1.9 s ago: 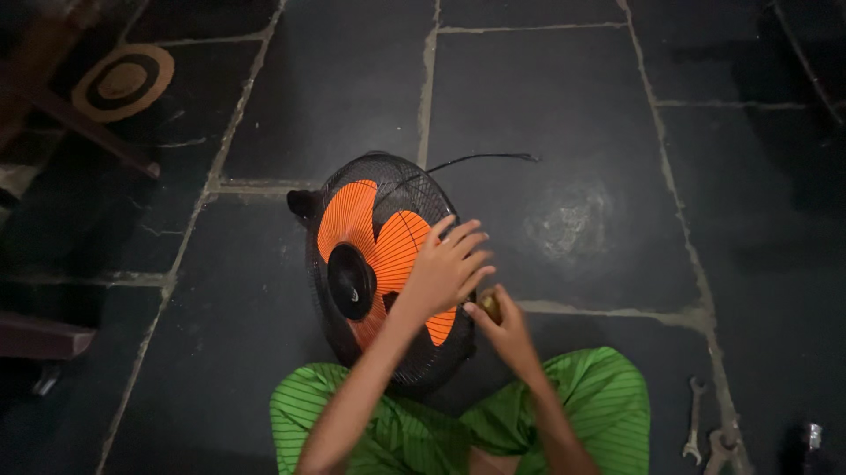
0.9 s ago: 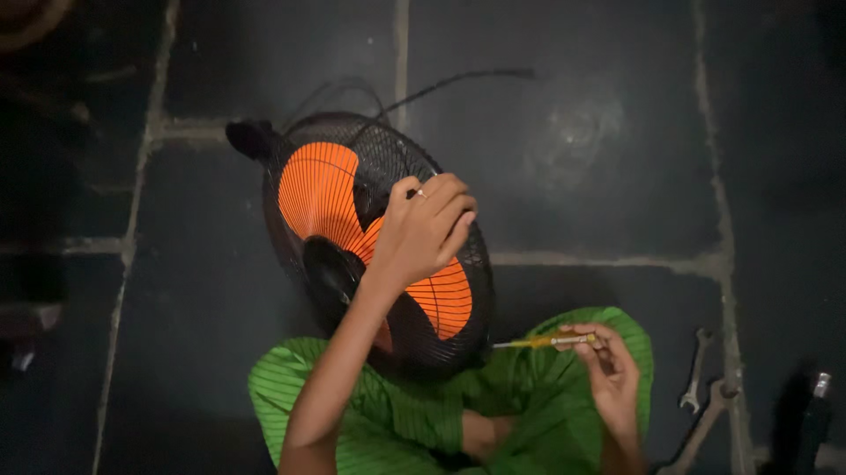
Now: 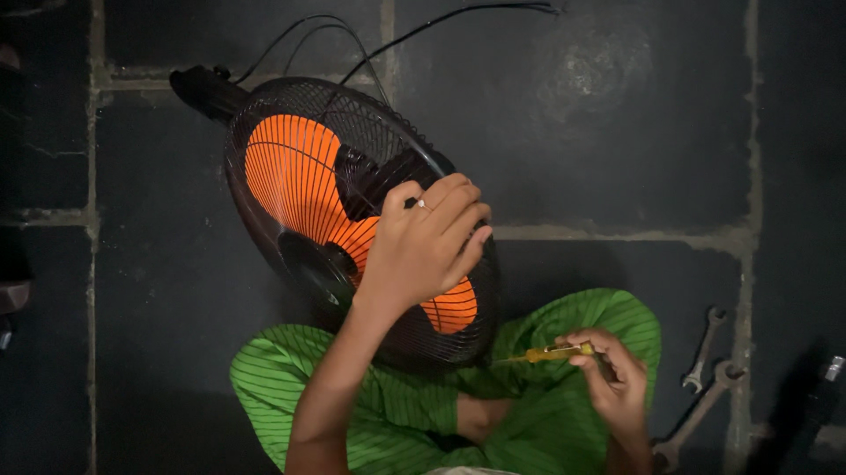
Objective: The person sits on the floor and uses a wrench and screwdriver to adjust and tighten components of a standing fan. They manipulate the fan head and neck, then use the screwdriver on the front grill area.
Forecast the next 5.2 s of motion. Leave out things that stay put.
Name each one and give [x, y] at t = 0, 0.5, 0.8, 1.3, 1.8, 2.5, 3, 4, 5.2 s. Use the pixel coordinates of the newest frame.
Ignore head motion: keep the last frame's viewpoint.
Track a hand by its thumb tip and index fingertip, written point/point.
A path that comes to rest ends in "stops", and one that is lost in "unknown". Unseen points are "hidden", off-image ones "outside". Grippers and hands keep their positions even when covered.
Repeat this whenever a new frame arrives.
yellow-handled screwdriver: [545, 354] [540, 352] [539, 353] [536, 357] [527, 347] [514, 349] [520, 362] stops
right hand: [575, 351]/[574, 336] [570, 350]/[569, 332] [565, 351]/[567, 333] [567, 358]/[562, 334] [543, 349]/[541, 322] [540, 350]/[526, 330] [544, 380]/[528, 353] [569, 365]/[538, 350] [552, 358]/[534, 357]

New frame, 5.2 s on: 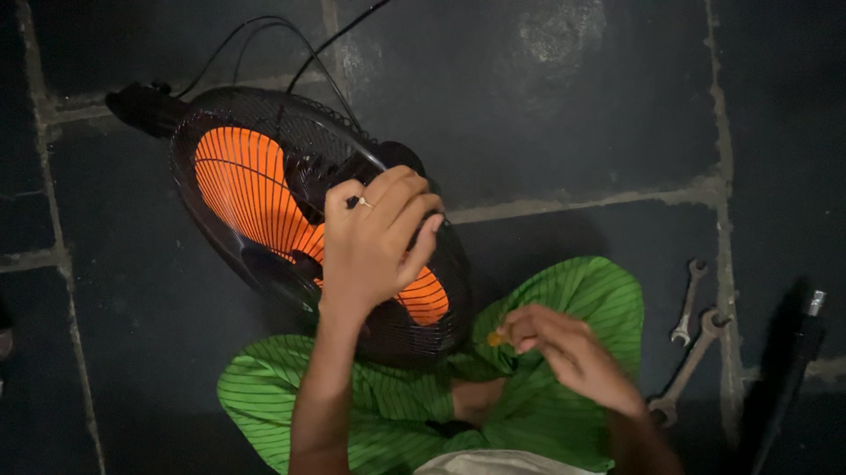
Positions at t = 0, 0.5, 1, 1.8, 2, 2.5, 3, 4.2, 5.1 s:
yellow-handled screwdriver: [498, 338] [504, 332] [515, 336] [508, 342] [507, 339] [505, 322] [499, 328] [490, 344] [489, 345]
left hand: [436, 214]/[432, 206] [426, 214]/[424, 205] stops
right hand: [533, 335]/[514, 336] [530, 336]/[518, 317] [537, 334]/[537, 319] [524, 344]/[526, 324] [524, 338]/[524, 321] [520, 315]/[518, 298] [506, 329]/[505, 309] [513, 353]/[494, 327] [516, 351]/[493, 337]

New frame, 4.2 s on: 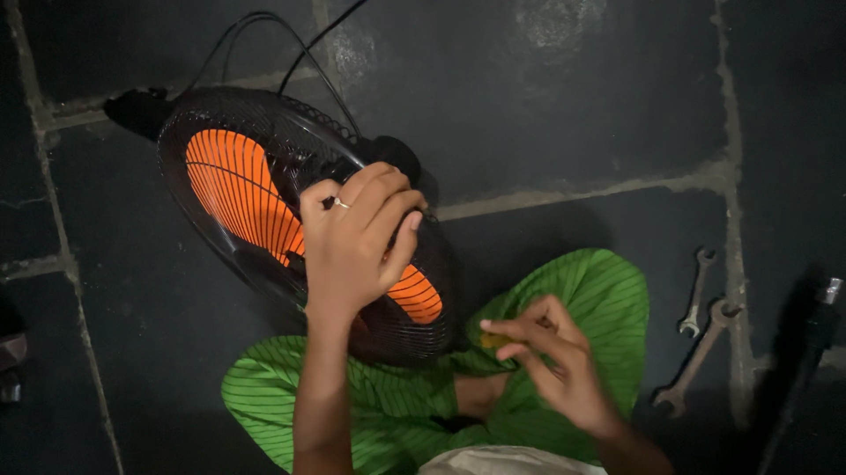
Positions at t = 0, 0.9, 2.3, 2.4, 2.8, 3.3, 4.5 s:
yellow-handled screwdriver: [492, 340] [490, 340] [500, 326] [500, 326] [498, 323] [498, 321] [508, 327]
right hand: [515, 349]/[495, 323] [519, 347]/[494, 333] [504, 334]/[519, 310] [503, 333]/[516, 309] [502, 329]/[512, 304] [498, 329]/[506, 303] [528, 331]/[508, 305]

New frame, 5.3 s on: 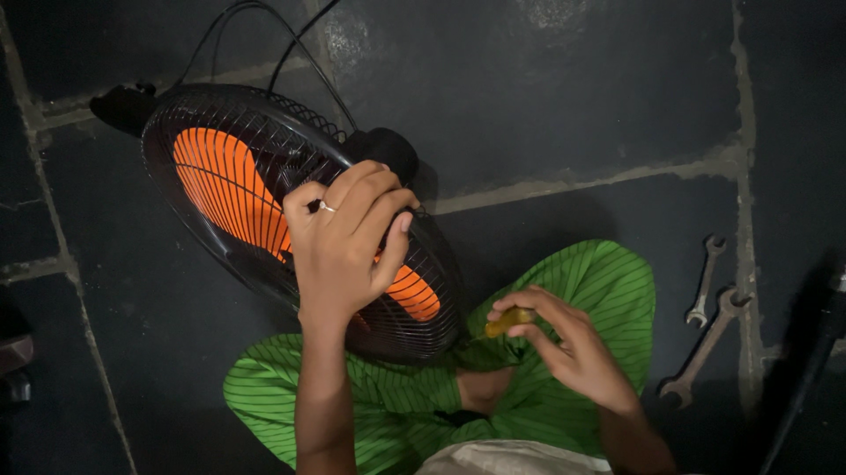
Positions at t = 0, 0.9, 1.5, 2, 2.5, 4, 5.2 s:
right hand: [515, 328]/[497, 302] [490, 347]/[486, 328] [530, 339]/[510, 319] [545, 335]/[519, 319] [537, 329]/[510, 314] [531, 326]/[503, 310] [527, 331]/[498, 319]

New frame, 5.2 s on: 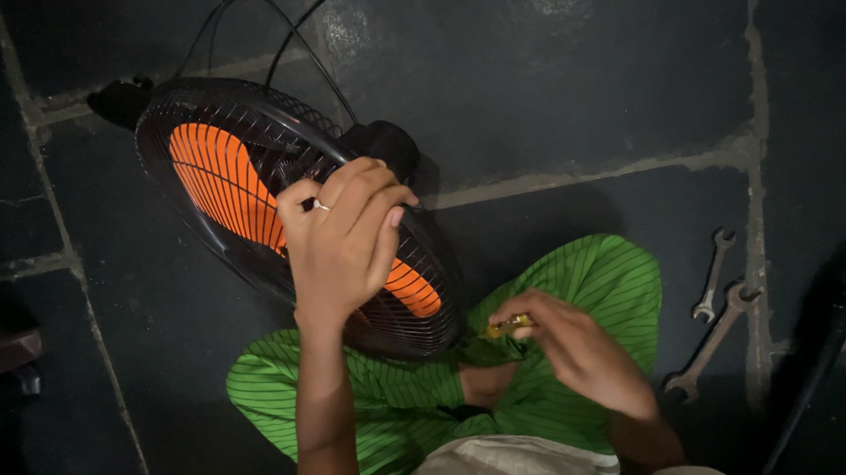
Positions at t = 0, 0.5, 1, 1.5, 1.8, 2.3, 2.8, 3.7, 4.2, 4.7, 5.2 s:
black fan with orange blades: [295, 211] [291, 211] [291, 211] [293, 213] [289, 229] [285, 264] [290, 278] [288, 243] [295, 240] stops
yellow-handled screwdriver: [501, 327] [497, 321] [488, 333] [486, 343] [485, 345] [485, 349] [492, 352] [489, 339] stops
left hand: [394, 204]/[406, 197] [392, 203]/[404, 195] [396, 203]/[406, 197] [393, 204]/[405, 197] [396, 206]/[405, 201] [402, 219]/[408, 214] [394, 221]/[400, 220] [399, 214]/[404, 209] stops
right hand: [530, 328]/[500, 315] [485, 334]/[498, 313] [510, 346]/[499, 338] [527, 357]/[490, 338] [521, 364]/[493, 332] [530, 362]/[486, 343] [511, 361]/[482, 345] [528, 343]/[495, 326] [503, 356]/[483, 322] [504, 342]/[480, 316] [500, 351]/[485, 332]

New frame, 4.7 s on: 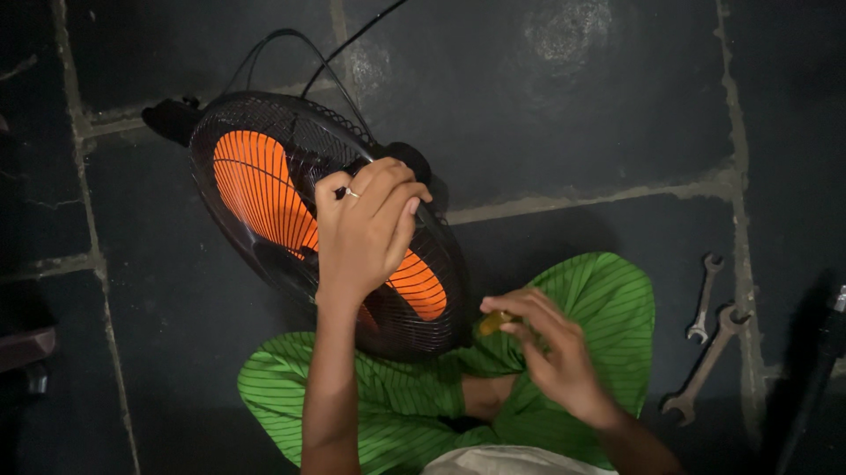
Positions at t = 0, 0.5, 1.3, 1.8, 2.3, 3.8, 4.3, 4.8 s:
right hand: [511, 328]/[488, 302] [507, 337]/[493, 316] [512, 331]/[501, 308] [502, 339]/[494, 309] [504, 336]/[489, 316] [504, 349]/[480, 328] [503, 330]/[495, 303] [506, 333]/[494, 310]

